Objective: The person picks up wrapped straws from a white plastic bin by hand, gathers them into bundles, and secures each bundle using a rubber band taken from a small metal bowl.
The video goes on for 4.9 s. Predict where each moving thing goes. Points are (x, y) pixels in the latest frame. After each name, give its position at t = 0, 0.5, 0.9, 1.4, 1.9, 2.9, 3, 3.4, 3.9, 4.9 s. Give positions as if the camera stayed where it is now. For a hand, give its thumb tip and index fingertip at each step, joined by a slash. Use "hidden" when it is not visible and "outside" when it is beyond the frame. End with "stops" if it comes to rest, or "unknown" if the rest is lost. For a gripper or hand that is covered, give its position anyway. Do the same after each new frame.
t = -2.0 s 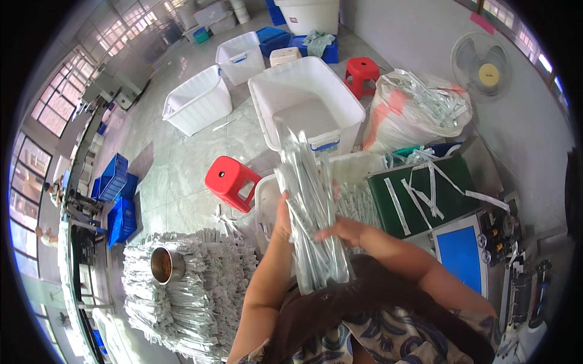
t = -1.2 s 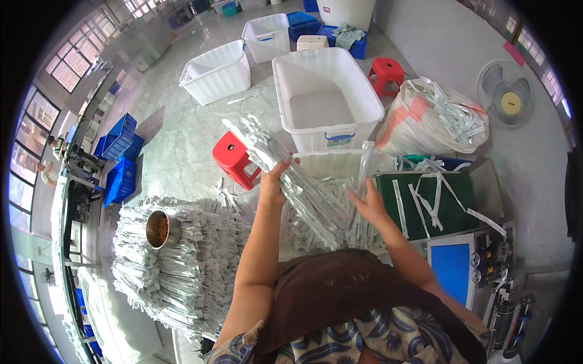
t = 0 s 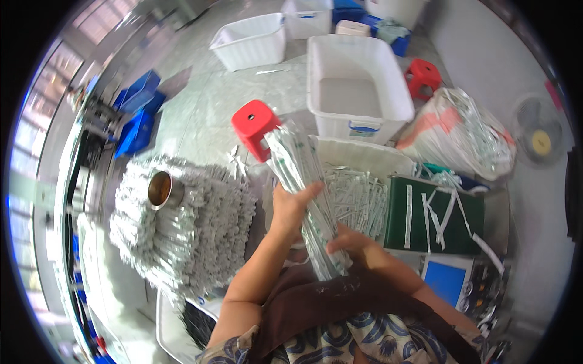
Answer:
bundle of wrapped straws: (308, 198) (237, 220) (153, 243) (148, 237) (160, 223) (181, 225) (185, 225) (196, 228) (155, 212) (144, 192)
yellow rubber band: hidden hidden hidden hidden (157, 196) (157, 181) (156, 190) hidden hidden hidden
left hand: (318, 188)/(312, 176) (230, 213)/(239, 189) (147, 241)/(149, 227) (148, 237)/(148, 217) (162, 218)/(164, 204) (178, 229)/(191, 213) (184, 228)/(195, 208) (199, 219)/(204, 203) (175, 234)/(172, 217) (143, 194)/(144, 182)
right hand: (326, 250)/(307, 224) (257, 258)/(252, 254) (171, 190)/(173, 188) (159, 197)/(161, 194) (162, 202)/(163, 198) (159, 200)/(149, 173) (164, 206)/(148, 182) (172, 210)/(163, 196) (158, 243)/(159, 207) (215, 202)/(216, 194)

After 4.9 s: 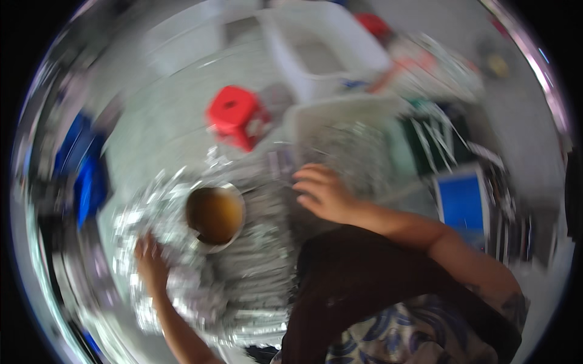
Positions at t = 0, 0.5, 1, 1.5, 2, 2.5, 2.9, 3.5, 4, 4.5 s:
bundle of wrapped straws: hidden hidden hidden (378, 165) (391, 156) (378, 179) (369, 184) (357, 175) (360, 194) (353, 189)
left hand: (157, 249)/(151, 232) (304, 199)/(296, 190) (357, 218)/(355, 214) (359, 220)/(358, 216) (372, 203)/(367, 204) (383, 187)/(384, 187) (371, 177)/(371, 180) (364, 180)/(363, 176) (356, 207)/(369, 197) (357, 187)/(360, 178)
right hand: (303, 199)/(301, 188) (374, 203)/(380, 195) (369, 177)/(382, 166) (372, 178)/(384, 168) (396, 168)/(399, 164) (388, 200)/(392, 190) (381, 184)/(379, 184) (373, 157)/(382, 140) (364, 120)/(349, 111) (373, 151)/(380, 120)

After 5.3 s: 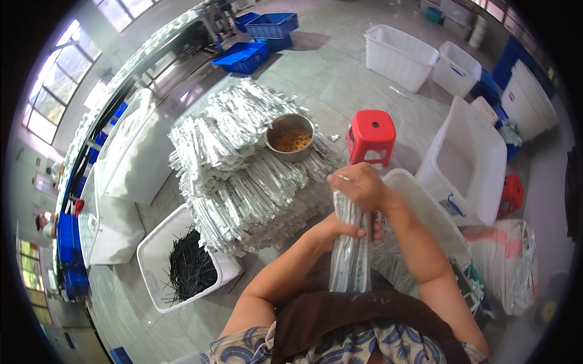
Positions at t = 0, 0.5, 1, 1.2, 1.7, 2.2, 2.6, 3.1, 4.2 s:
bundle of wrapped straws: (352, 238) (262, 200) (280, 178) (292, 182) (316, 192) (334, 216) (317, 194) (242, 121) hidden
metal bowl of rubber bands: (291, 137) (291, 137) (291, 137) (291, 137) (291, 137) (291, 137) (291, 137) (308, 141) (255, 174)
yellow rubber band: hidden hidden hidden (304, 165) (365, 177) hidden hidden hidden hidden
left hand: (361, 234)/(376, 215) (264, 195)/(264, 184) (290, 180)/(287, 161) (305, 182)/(303, 166) (309, 197)/(326, 184) (342, 220)/(362, 205) (324, 241)/(331, 216) (254, 108)/(236, 104) (289, 153)/(283, 141)
right hand: (332, 179)/(338, 187) (304, 142)/(306, 143) (289, 155)/(291, 153) (307, 162)/(308, 159) (359, 170)/(353, 162) (340, 199)/(329, 179) (305, 192)/(304, 177) (321, 141)/(332, 134) (358, 240)/(363, 236)

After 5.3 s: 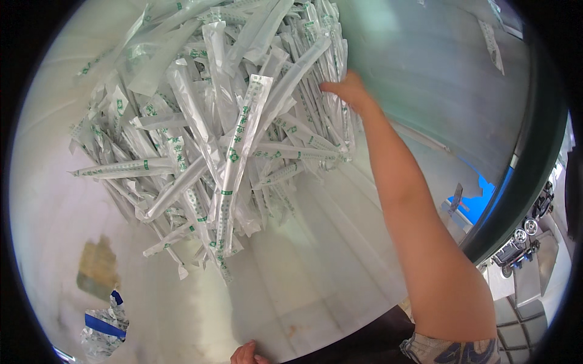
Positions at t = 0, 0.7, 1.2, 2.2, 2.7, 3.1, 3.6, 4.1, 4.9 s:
bundle of wrapped straws: (335, 82) (387, 121) outside hidden hidden hidden hidden hidden outside
small handful of wrapped straws: hidden hidden hidden hidden (516, 146) (533, 174) (533, 174) (533, 174) hidden
left hand: (256, 355)/(250, 345) (263, 341)/(258, 336) outside unknown
right hand: (319, 87)/(327, 73) (362, 114)/(377, 96) outside outside (488, 193)/(494, 178) unknown

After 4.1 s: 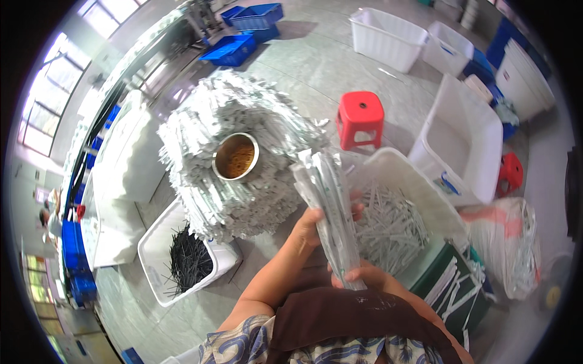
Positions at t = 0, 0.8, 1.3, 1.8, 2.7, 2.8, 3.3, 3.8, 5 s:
bundle of wrapped straws: (332, 218) (187, 210) (196, 213) (201, 217) (205, 200) (211, 193) (223, 187) (255, 180) (213, 118)
yellow rubber band: hidden hidden hidden hidden (206, 172) (217, 165) (280, 130) (243, 136) hidden
left hand: (318, 212)/(348, 183) (183, 203)/(182, 185) (197, 210)/(193, 193) (200, 210)/(196, 192) (210, 199)/(206, 177) (220, 194)/(216, 177) (217, 196)/(234, 174) (258, 194)/(278, 171) (221, 116)/(205, 110)
right hand: (351, 278)/(331, 270) (246, 161)/(249, 161) (246, 157)/(250, 159) (252, 164)/(253, 161) (212, 172)/(209, 168) (210, 175)/(203, 168) (287, 124)/(286, 132) (236, 161)/(234, 110) (298, 174)/(305, 158)

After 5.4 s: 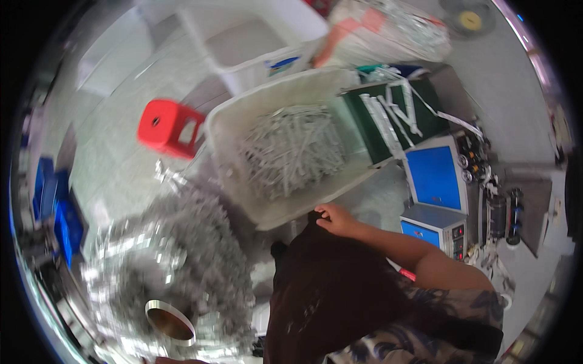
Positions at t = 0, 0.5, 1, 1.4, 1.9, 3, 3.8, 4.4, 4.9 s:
bundle of wrapped straws: hidden hidden hidden hidden (325, 146) (325, 148) (340, 182) (294, 266) outside
small handful of wrapped straws: (383, 123) (372, 109) (320, 122) hidden hidden hidden hidden hidden hidden
left hand: (156, 363)/outside (307, 225)/(300, 211) (289, 222)/(283, 214) (287, 223)/(286, 220) (290, 224)/(290, 221) (320, 151)/(338, 129) (346, 184)/(352, 152) (281, 284)/(281, 207) outside
right hand: (317, 222)/(316, 209) (372, 129)/(391, 116) (323, 154)/(326, 147) (319, 163)/(325, 142) (318, 163)/(327, 145) (355, 199)/(323, 201) (286, 135)/(287, 155) (232, 246)/(224, 243) (168, 320)/(163, 313)

